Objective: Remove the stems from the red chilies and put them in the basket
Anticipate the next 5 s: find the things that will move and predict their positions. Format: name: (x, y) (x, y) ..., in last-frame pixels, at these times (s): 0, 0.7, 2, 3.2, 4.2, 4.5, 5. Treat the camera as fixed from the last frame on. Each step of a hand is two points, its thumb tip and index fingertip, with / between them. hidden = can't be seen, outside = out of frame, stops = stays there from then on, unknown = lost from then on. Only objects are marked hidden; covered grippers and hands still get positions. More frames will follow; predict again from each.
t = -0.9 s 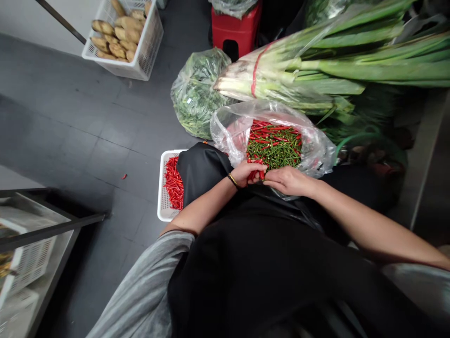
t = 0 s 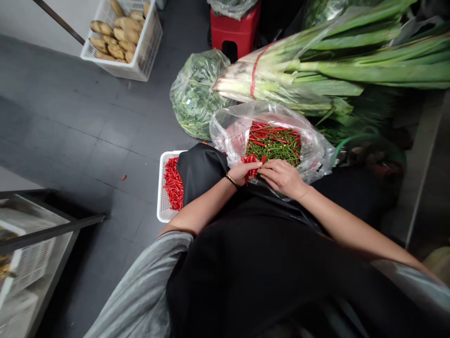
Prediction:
handful of red chilies: (251, 166) (250, 166) (242, 160) (242, 161) (243, 162) (248, 162) (257, 171)
left hand: (267, 163)/(259, 166) (268, 170)/(259, 169) (255, 161)/(251, 158) (257, 154)/(249, 161) (257, 158)/(249, 161) (263, 157)/(257, 162) (274, 183)/(262, 180)
right hand: (264, 176)/(260, 175) (260, 148)/(267, 141) (262, 162)/(265, 159) (256, 176)/(251, 163) (262, 152)/(265, 149) (259, 165)/(262, 166) (263, 172)/(275, 180)

